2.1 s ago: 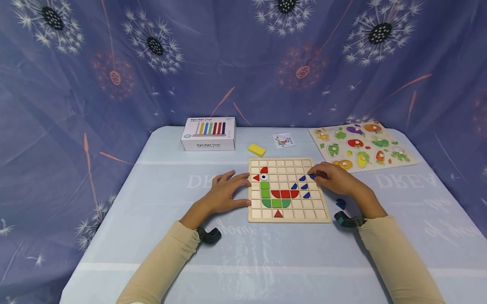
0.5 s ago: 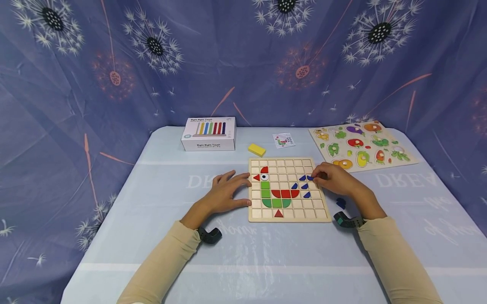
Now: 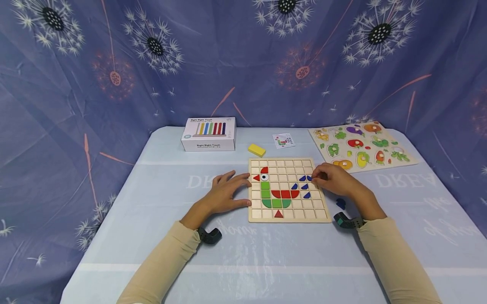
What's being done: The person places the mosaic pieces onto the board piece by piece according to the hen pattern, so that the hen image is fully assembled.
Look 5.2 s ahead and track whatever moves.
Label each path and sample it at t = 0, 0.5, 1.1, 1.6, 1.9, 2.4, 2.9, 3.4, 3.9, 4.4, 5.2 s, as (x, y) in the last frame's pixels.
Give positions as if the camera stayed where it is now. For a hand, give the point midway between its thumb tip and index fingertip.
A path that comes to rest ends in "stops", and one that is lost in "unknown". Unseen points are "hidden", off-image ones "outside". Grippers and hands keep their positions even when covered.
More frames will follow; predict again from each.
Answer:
blue semicircle mosaic piece: hidden (361, 199) (360, 197) (361, 196) (360, 196) (360, 195) (359, 193) (350, 189) (329, 182) (314, 186) (312, 186)
right hand: (315, 181) (339, 181) (363, 200) (365, 202) (363, 200) (364, 199) (363, 198) (355, 193) (331, 185) (315, 189) (316, 188)

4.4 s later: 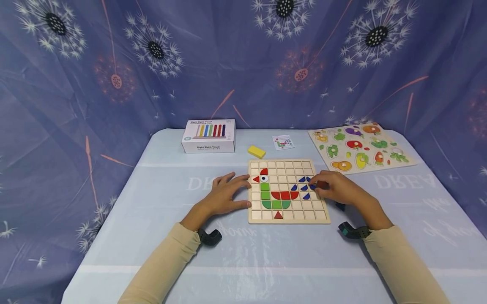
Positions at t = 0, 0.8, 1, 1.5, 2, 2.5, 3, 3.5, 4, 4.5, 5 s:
right hand: (314, 190) (315, 189) (315, 190) (316, 189) (328, 188) (343, 205) (344, 204) (347, 202) (347, 200) (347, 200) (340, 196)

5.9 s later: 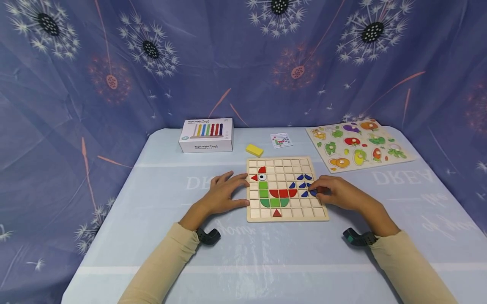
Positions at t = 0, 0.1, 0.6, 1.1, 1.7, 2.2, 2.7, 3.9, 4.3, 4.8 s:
right hand: (314, 196) (314, 196) (313, 196) (314, 196) (315, 194) (334, 199) (341, 206) (342, 201) stops

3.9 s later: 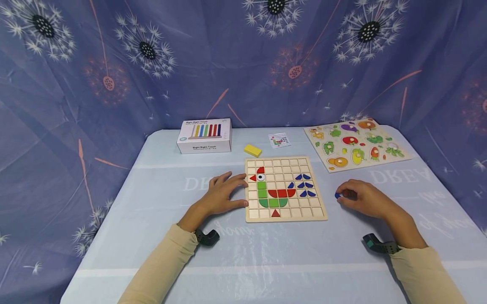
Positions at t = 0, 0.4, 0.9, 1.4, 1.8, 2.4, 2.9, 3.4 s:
blue semicircle mosaic piece: (338, 195) (337, 195) (339, 195) (338, 196) (338, 195) (316, 197) (313, 202) hidden
right hand: (340, 200) (340, 200) (342, 199) (341, 199) (340, 199) (319, 202) (315, 205) unknown

